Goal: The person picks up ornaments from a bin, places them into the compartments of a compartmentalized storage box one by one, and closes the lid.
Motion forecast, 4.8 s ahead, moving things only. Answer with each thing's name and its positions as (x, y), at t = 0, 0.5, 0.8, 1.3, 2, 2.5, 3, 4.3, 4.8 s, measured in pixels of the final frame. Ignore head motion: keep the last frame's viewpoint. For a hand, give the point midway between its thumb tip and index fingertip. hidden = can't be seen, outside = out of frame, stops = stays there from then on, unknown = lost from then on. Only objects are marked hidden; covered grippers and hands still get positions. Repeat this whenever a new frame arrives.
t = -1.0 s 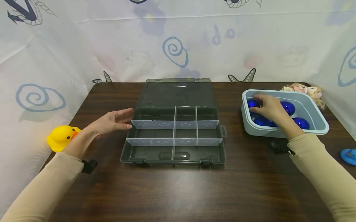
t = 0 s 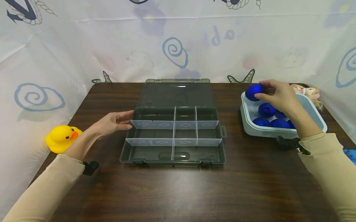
matte blue ball ornament: (254, 93) (193, 88) (169, 98) (160, 111) (166, 118) stops
glittery blue ball ornament: (261, 123) (261, 123) (261, 123) (261, 123) (261, 123) (261, 123) (261, 123) (240, 94) (193, 101)
right hand: (250, 90) (193, 84) (168, 93) (155, 106) (172, 92) (242, 98) (254, 117) (239, 88) (193, 96)

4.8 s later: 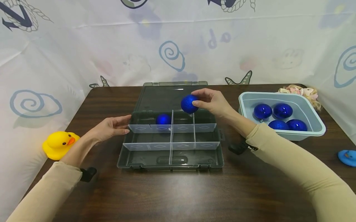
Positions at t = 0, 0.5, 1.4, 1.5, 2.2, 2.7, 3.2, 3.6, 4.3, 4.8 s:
glittery blue ball ornament: (190, 104) (181, 112) (183, 120) stops
shiny blue ball ornament: (263, 112) (263, 112) (263, 112) (263, 112) (263, 112) (263, 111) (256, 111) (259, 102) (222, 93) (203, 103)
right hand: (189, 99) (178, 107) (184, 106) (192, 102) (264, 99) (259, 105) (252, 106) (255, 97) (222, 90) (202, 100)

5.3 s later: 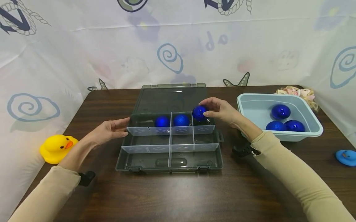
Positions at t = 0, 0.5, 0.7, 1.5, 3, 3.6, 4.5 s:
shiny blue ball ornament: (200, 113) (201, 119) stops
glittery blue ball ornament: (276, 126) (276, 126) (276, 126) (276, 126) (271, 126) (264, 107) (168, 124)
right hand: (197, 109) (196, 114) (196, 112) (265, 97) (261, 124) (262, 101) (165, 116)

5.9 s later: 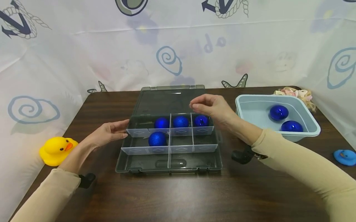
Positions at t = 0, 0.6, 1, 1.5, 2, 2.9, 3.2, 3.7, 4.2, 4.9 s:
shiny blue ball ornament: (279, 113) (279, 113) (279, 113) (279, 113) (275, 113) (265, 113) (263, 112) (250, 101) (190, 108) (178, 136)
right hand: (188, 105) (257, 95) (274, 98) (275, 101) (269, 106) (261, 108) (260, 108) (249, 97) (191, 104) (176, 132)

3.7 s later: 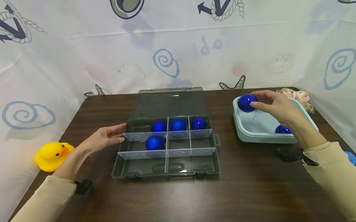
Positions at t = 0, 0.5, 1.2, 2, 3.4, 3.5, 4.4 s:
shiny blue ball ornament: (248, 103) (187, 111) (176, 138) (180, 142) stops
right hand: (246, 99) (188, 107) (173, 135) (174, 135) (275, 116) (275, 116) (270, 125)

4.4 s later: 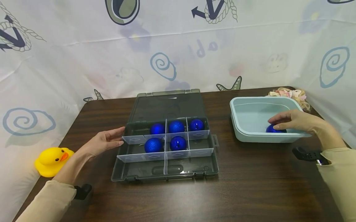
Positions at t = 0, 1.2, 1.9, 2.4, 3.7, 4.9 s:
shiny blue ball ornament: (275, 128) (254, 108) (197, 125) (197, 138) (198, 143) (198, 143)
translucent gray storage box lid: (167, 105) (167, 105) (167, 105) (167, 105) (167, 105) (165, 95)
right hand: (266, 125) (251, 101) (193, 117) (191, 133) (204, 104) (201, 101)

